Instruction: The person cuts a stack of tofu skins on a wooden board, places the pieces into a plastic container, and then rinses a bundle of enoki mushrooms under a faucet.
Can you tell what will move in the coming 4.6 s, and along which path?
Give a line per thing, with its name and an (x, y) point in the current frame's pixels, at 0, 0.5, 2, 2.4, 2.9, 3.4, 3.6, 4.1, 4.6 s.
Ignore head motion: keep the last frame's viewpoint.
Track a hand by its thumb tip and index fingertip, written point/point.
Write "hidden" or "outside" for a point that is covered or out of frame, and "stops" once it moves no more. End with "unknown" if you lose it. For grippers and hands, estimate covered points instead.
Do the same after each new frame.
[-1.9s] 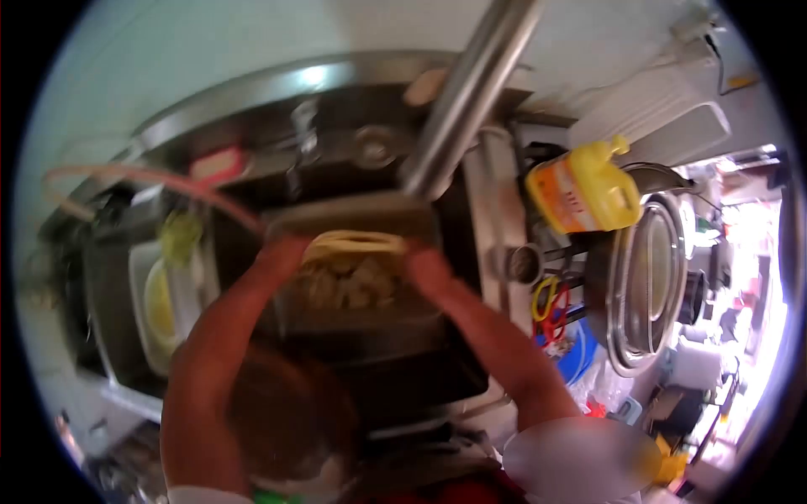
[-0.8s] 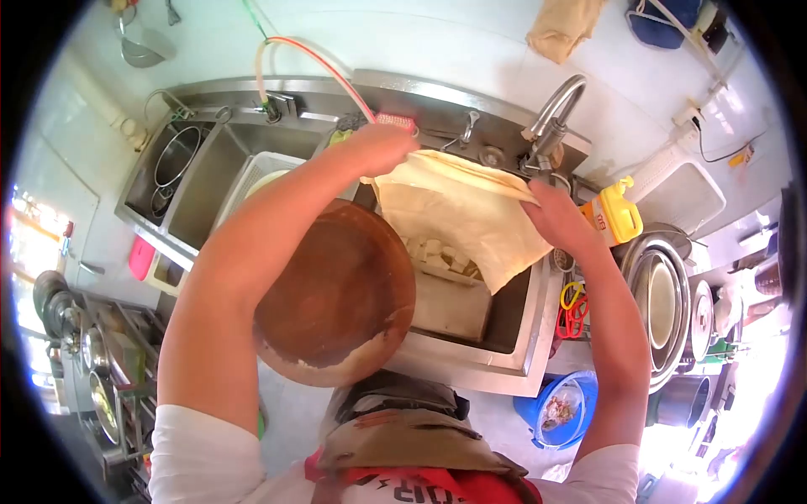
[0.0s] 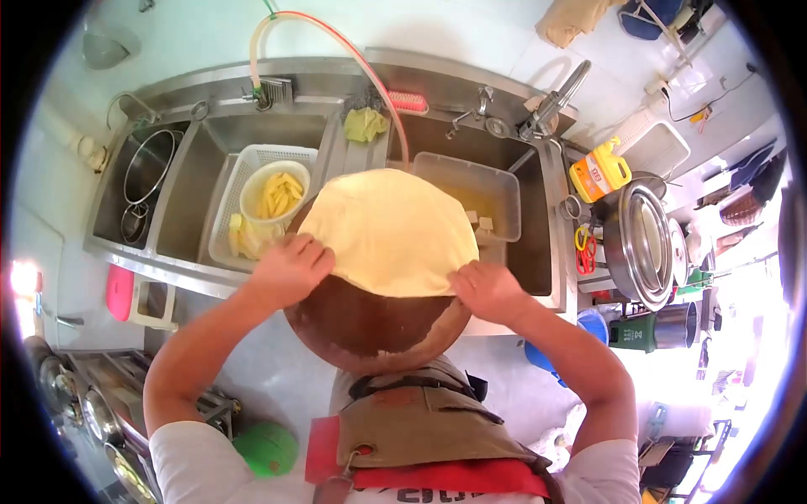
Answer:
stack of pale yellow tofu skins: (388, 233) (389, 257) (417, 259) (419, 257) (423, 260) (419, 260) (421, 263) stops
left hand: (317, 270)/(323, 259) (319, 309)/(325, 297) (443, 342)/(441, 332) (467, 339)/(462, 327) (460, 319)/(453, 318) (458, 303)/(448, 303) (457, 299)/(448, 300) (468, 342)/(463, 325) (438, 308)/(436, 303)
right hand: (462, 291)/(460, 287) (434, 336)/(435, 333) (474, 254)/(475, 253) (473, 248)/(471, 235) (492, 265)/(491, 252) (462, 330)/(465, 324) (470, 328)/(470, 325) (471, 342)/(470, 333) (481, 308)/(472, 302)

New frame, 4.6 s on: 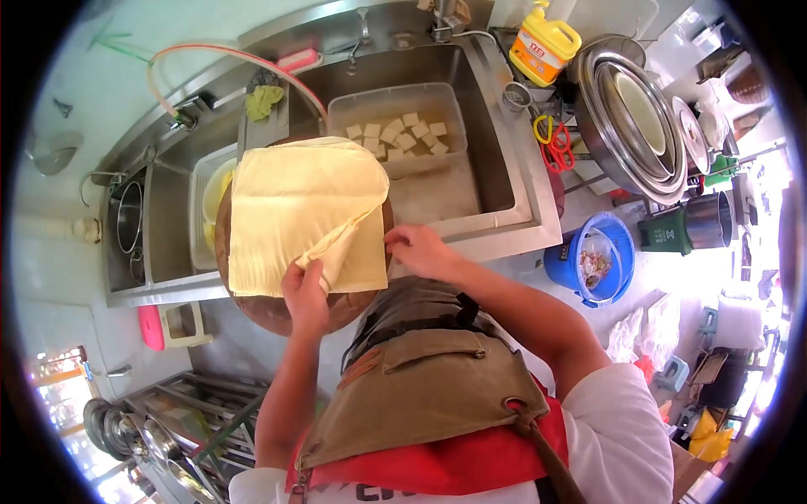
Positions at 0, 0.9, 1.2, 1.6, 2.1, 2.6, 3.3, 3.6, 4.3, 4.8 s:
stack of pale yellow tofu skins: (308, 217) (303, 158) (303, 158) (290, 185) (277, 217) (276, 233) (288, 232) (283, 238) (276, 251) (276, 260)
steel cleaver with dark handle: hidden hidden hidden hidden hidden hidden hidden outside (220, 210) (222, 242)
left hand: (317, 260)/(321, 255) (350, 245)/(310, 227) unknown
right hand: (395, 245)/(389, 240) (506, 57)/(500, 58) unknown

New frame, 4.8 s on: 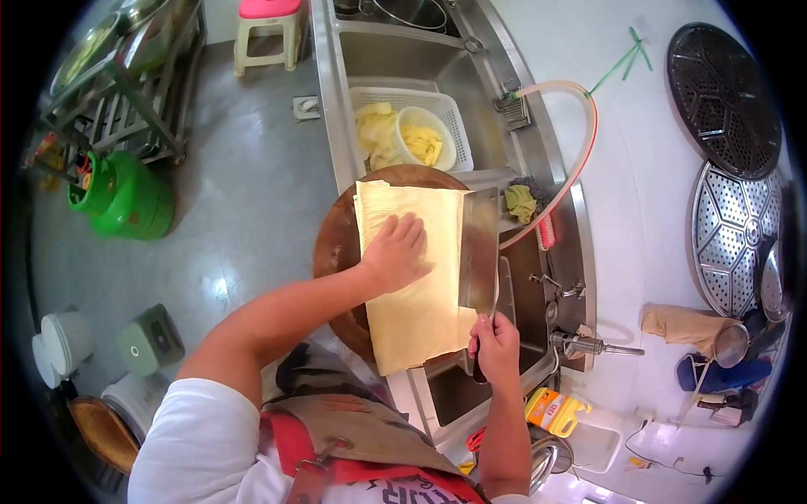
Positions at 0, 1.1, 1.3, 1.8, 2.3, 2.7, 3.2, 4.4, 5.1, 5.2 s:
steel cleaver with dark handle: (479, 265) (467, 256) (468, 256) (468, 248) (463, 237) (455, 246) (456, 234) (442, 323) (509, 414) (523, 420)
left hand: (425, 266)/(420, 231) (392, 228)/(394, 220) (396, 238)/(400, 229) (400, 225)/(404, 219) (370, 240)/(372, 216) (370, 234)/(367, 211) (416, 247)/(418, 223) (409, 233)/(410, 226) (412, 242)/(415, 227) (422, 260)/(425, 247)
right hand: (480, 315)/(475, 328) (464, 313)/(456, 326) (464, 315)/(455, 330) (461, 308)/(453, 318) (463, 297)/(457, 311) (460, 305)/(453, 319) (465, 287)/(462, 298) (450, 381)/(455, 383) (490, 448)/(492, 451) (500, 450)/(501, 452)

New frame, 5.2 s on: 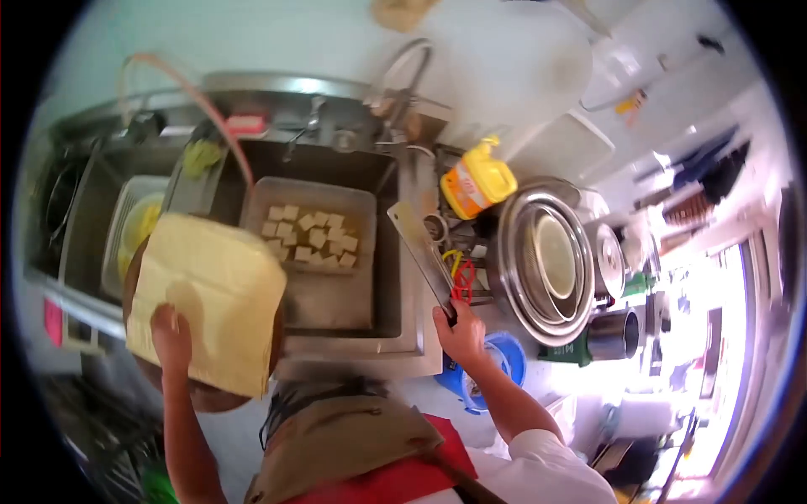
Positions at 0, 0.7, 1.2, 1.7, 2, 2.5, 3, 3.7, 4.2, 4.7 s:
stack of pale yellow tofu skins: (207, 300) (211, 307) (218, 306) (218, 308) (217, 309) (210, 312) (201, 323) (179, 337) (198, 346) (196, 349)
steel cleaver with dark handle: (422, 256) (556, 259) (555, 250) (558, 266) stops
left hand: (176, 319)/(169, 310) (186, 253)/(194, 232) (200, 241)/(201, 231) (204, 237)/(213, 227) (201, 241)/(202, 234) (184, 250)/(186, 248) (168, 296)/(168, 284) (130, 273)/(133, 264) (145, 332)/(151, 315) (150, 337)/(153, 311)
right hand: (439, 311)/(452, 305) (562, 289)/(566, 289) (562, 272)/(571, 271) (419, 243)/(429, 235) (355, 258)/(362, 249) (241, 262)/(236, 240) (224, 323)/(235, 308) (228, 312)/(238, 301) (247, 365)/(255, 351) (236, 367)/(246, 344)

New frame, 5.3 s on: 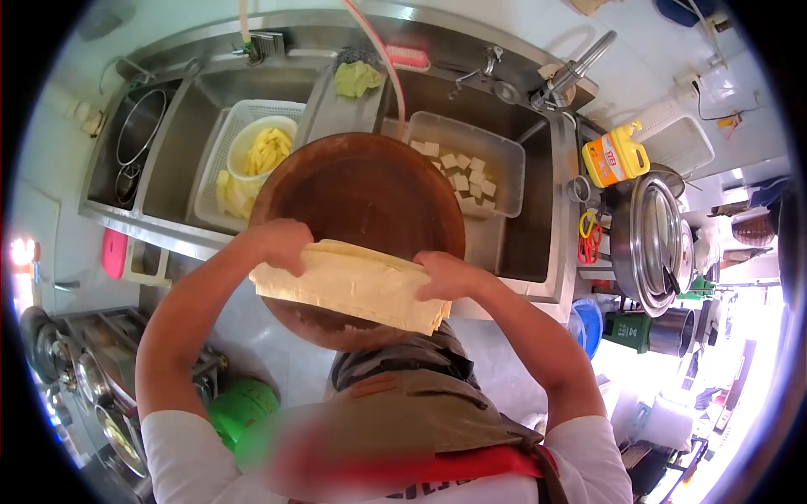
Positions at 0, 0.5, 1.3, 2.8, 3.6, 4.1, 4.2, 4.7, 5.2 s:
stack of pale yellow tofu skins: (353, 283) (354, 232) stops
steel cleaver with dark handle: (663, 249) (663, 249) hidden (434, 206) (410, 213) (413, 210) (421, 214) (382, 216) (392, 213)
left hand: (295, 271)/(296, 257) (297, 234)/(298, 213) (443, 248)/(451, 211) (419, 237)/(423, 227) (393, 234)/(399, 228) (393, 235)/(400, 227) (389, 235)/(393, 228) (368, 239)/(373, 231) (355, 237)/(355, 232)
right hand: (418, 296)/(417, 270) (426, 221)/(421, 205) (671, 262)/(672, 260) (436, 282)/(443, 288) (424, 289)/(431, 289) (415, 285)/(423, 275) (418, 280)/(426, 276) (392, 287)/(400, 291) (391, 282)/(399, 287)

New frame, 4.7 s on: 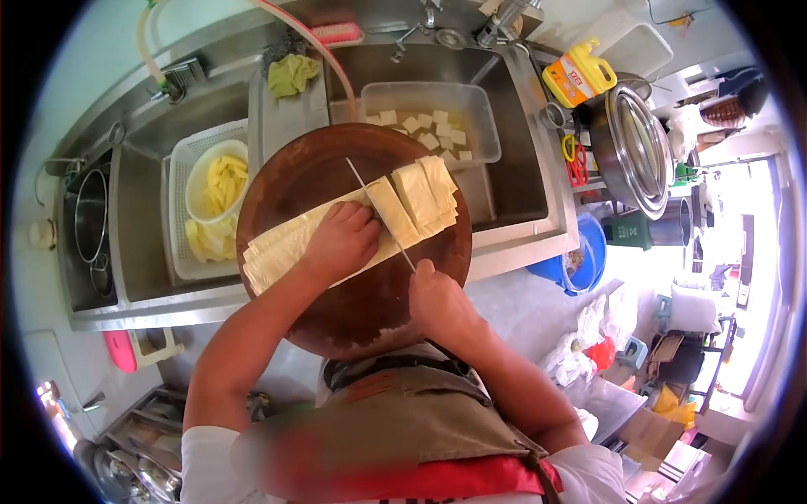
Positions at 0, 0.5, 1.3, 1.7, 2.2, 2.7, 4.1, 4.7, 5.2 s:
steel cleaver with dark handle: (381, 214) (395, 209) (372, 223) (342, 235) (348, 236) (312, 251) (294, 257) (282, 272) (281, 272)
left hand: (371, 240)/(374, 231) (358, 245)/(357, 240) (341, 257)/(342, 248) (329, 265)/(330, 255) (327, 266)/(326, 261) (303, 279)/(303, 271) (285, 292)/(285, 284) (268, 303)/(265, 296) (264, 297)/(263, 289)
right hand: (416, 283)/(425, 283) (415, 279)/(424, 281) (394, 292)/(397, 291) (378, 321)/(380, 318) (369, 293)/(380, 290) (337, 324)/(350, 325) (312, 329)/(325, 330) (300, 342)/(315, 349) (307, 345)/(314, 347)

